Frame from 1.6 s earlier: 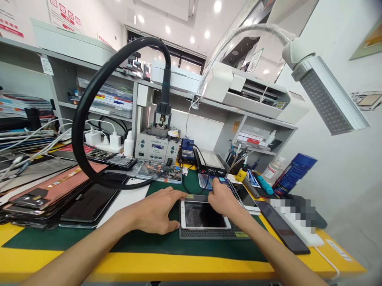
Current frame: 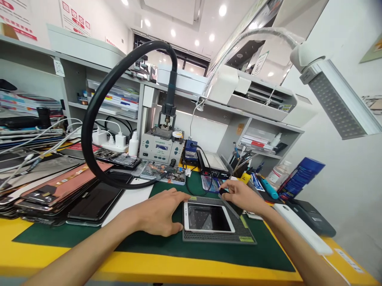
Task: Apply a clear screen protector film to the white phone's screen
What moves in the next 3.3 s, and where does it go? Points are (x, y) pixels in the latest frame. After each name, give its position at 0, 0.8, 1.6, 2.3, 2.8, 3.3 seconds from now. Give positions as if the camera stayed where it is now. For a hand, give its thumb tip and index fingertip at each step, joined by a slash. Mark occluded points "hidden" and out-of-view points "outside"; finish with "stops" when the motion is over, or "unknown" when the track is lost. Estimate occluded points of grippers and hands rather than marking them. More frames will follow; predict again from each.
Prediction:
gray squeegee with black grip: (232, 204) (230, 217) (231, 221) (217, 230) (200, 231) (229, 214)
right hand: (223, 196)/(220, 193) (221, 210)/(222, 214) (222, 212)/(226, 217) (207, 217)/(215, 220) (193, 219)/(200, 221) (219, 207)/(226, 210)

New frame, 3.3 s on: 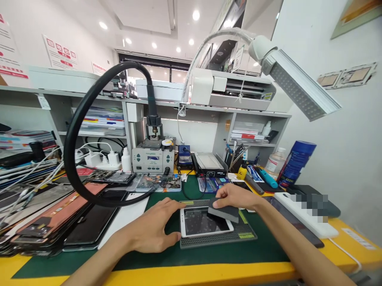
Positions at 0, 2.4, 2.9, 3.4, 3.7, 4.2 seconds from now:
gray squeegee with black grip: (224, 213) (206, 215) (215, 212) (213, 213) (212, 213) (201, 215)
right hand: (213, 207)/(222, 209) (202, 210)/(205, 210) (205, 203)/(215, 207) (204, 200)/(220, 206) (202, 200)/(217, 207) (191, 200)/(205, 208)

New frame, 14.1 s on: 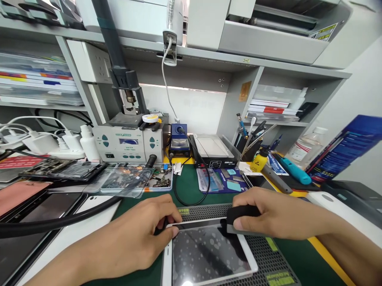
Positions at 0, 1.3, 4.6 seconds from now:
gray squeegee with black grip: (244, 221) (244, 238) (227, 242)
right hand: (236, 227)/(251, 230) (234, 238)/(253, 238) (228, 232)/(226, 246)

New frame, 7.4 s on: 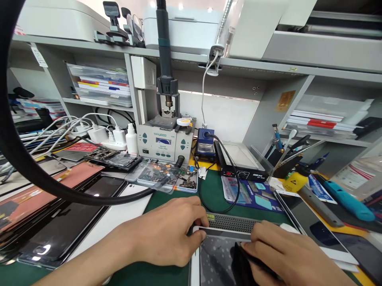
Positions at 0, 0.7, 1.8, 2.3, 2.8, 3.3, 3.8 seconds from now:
gray squeegee with black grip: (257, 261) (279, 235) (260, 246) (262, 249) (265, 252) (264, 255) (264, 263)
right hand: (254, 251)/(251, 263) (266, 233)/(271, 242) (246, 245)/(259, 259) (249, 249)/(255, 262) (253, 253)/(258, 266) (254, 255)/(249, 250) (251, 260)/(244, 253)

